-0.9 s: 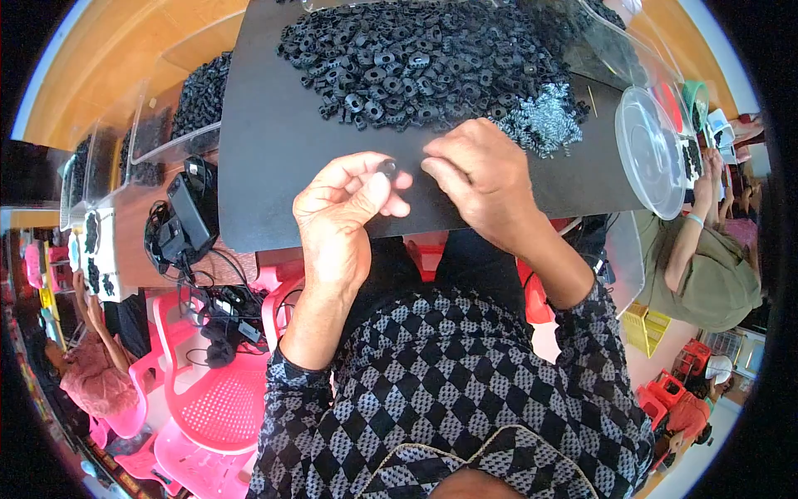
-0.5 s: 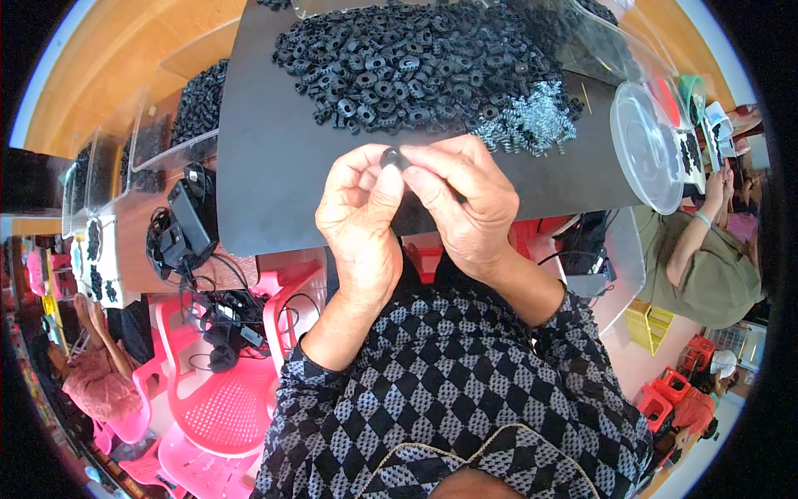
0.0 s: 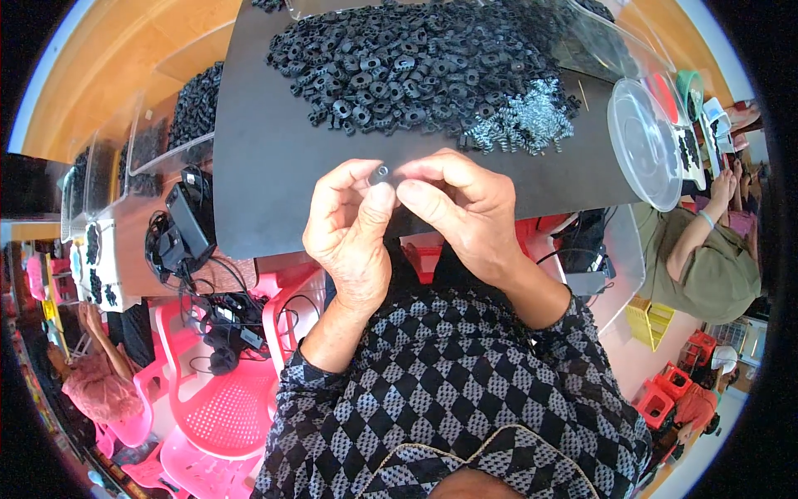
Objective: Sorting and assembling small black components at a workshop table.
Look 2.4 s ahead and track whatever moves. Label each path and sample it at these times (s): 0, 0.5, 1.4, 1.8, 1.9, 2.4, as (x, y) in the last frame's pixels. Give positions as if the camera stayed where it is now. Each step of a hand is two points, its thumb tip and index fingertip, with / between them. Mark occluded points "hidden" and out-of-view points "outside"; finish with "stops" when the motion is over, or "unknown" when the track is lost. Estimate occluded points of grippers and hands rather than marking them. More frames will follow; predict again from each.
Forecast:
small black plastic housing: (379, 175) (403, 187) (409, 200) (412, 203) (411, 204) (414, 213)
small black plastic insert: hidden (424, 179) (423, 193) (426, 199) (425, 198) (427, 209)
small metal spring: (383, 170) (408, 185) hidden hidden hidden hidden
left hand: (386, 189)/(366, 164) (401, 196)/(396, 174) (412, 203)/(407, 191) (416, 211)/(413, 194) (417, 213)/(412, 195) (416, 219)/(410, 204)
right hand: (405, 189)/(406, 176) (442, 179)/(437, 173) (433, 194)/(436, 187) (436, 204)/(436, 196) (436, 203)/(435, 192) (437, 212)/(437, 210)

